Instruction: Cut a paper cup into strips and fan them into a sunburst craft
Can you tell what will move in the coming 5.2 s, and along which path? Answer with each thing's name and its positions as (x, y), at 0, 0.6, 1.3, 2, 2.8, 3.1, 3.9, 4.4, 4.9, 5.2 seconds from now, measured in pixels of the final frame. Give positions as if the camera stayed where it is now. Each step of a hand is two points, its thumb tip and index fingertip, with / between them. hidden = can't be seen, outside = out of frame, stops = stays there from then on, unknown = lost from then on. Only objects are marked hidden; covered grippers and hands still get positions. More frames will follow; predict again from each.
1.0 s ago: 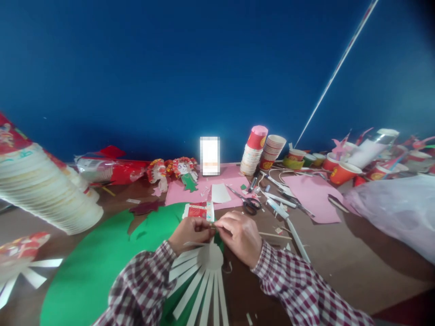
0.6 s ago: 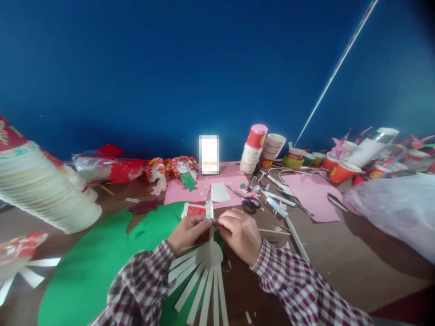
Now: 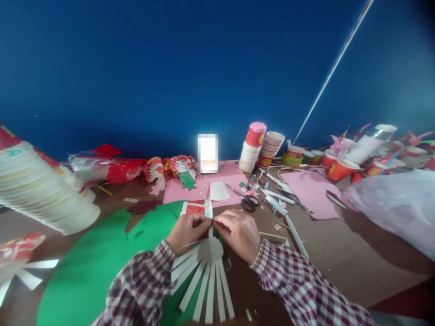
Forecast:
thin wooden stick: (262, 234) (262, 234) (262, 230) (262, 234) (260, 225) stops
left hand: (214, 221)/(213, 229) (215, 228)/(215, 226) (213, 222)/(210, 234) (214, 224)/(212, 230) (213, 222)/(209, 211) (213, 221)/(209, 213) (213, 223)/(207, 214) (214, 224)/(208, 217) (213, 220)/(214, 231) (214, 221)/(204, 237)

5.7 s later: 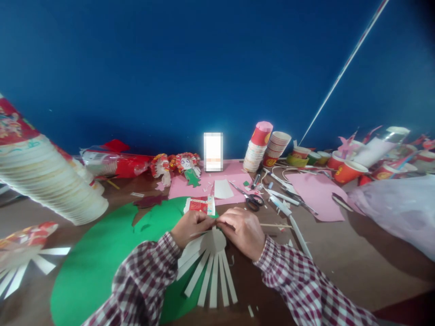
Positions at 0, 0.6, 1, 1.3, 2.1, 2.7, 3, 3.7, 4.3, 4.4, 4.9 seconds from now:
paper cup cut into a fan of white strips: (213, 243) (213, 241) (213, 242) (213, 242) (211, 244) (210, 243) (210, 243) (212, 241) (214, 234) stops
left hand: (219, 222)/(204, 232) (218, 225)/(214, 230) (218, 225)/(216, 230) (218, 230)/(218, 230) (218, 226)/(216, 216) (218, 224)/(215, 213) (219, 221)/(214, 213) (217, 219)/(214, 209) (214, 212)/(216, 215) (212, 209)/(214, 213) (209, 206)/(210, 200)
right hand: (219, 222)/(217, 226) (222, 222)/(216, 222) (222, 223)/(216, 218) (221, 226)/(213, 217) (218, 226)/(212, 217) (219, 225)/(212, 216) (219, 225)/(214, 219) (220, 223)/(217, 221) (223, 220)/(217, 213) (223, 220)/(219, 215) (229, 215)/(226, 213)

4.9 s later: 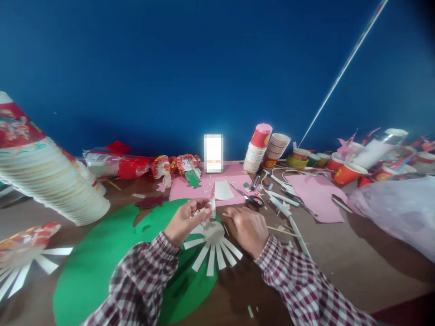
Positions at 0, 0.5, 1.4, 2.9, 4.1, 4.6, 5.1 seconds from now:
paper cup cut into a fan of white strips: (214, 235) (222, 243) (223, 241) (231, 243) (217, 257) (216, 258) (215, 260)
thin wooden stick: (271, 228) (267, 227) (267, 227) (269, 227) (268, 222) stops
left hand: (209, 207)/(211, 201) (215, 217)/(218, 217) (216, 216)/(220, 211) (219, 217)/(220, 214) (221, 223)/(221, 216) (220, 218)/(223, 220) (220, 219)/(223, 220)
right hand: (229, 216)/(226, 214) (220, 224)/(225, 228) (223, 220)/(227, 227) (227, 218)/(228, 221) (225, 215)/(224, 217) (225, 216)/(221, 217) (225, 217)/(220, 210)

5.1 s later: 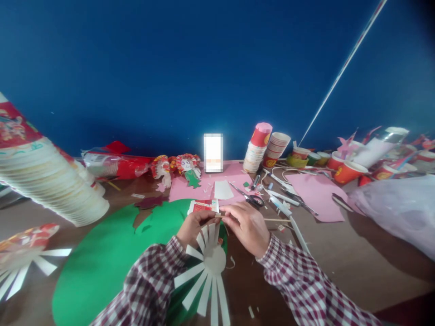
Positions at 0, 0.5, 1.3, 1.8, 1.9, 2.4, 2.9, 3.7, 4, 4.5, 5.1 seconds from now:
left hand: (221, 219)/(223, 220) (222, 219)/(222, 222) (219, 216)/(215, 228) (221, 218)/(218, 227) (221, 218)/(217, 227) (220, 220)/(219, 227) (220, 224)/(218, 230) (218, 216)/(212, 229) (218, 215)/(212, 227) (219, 217)/(216, 225) (220, 222)/(219, 223)
right hand: (225, 217)/(220, 210) (226, 216)/(219, 215) (225, 217)/(220, 220) (225, 220)/(220, 216) (225, 219)/(220, 217) (224, 220)/(221, 223) (223, 219)/(220, 222) (222, 221)/(223, 225) (222, 218)/(221, 221) stops

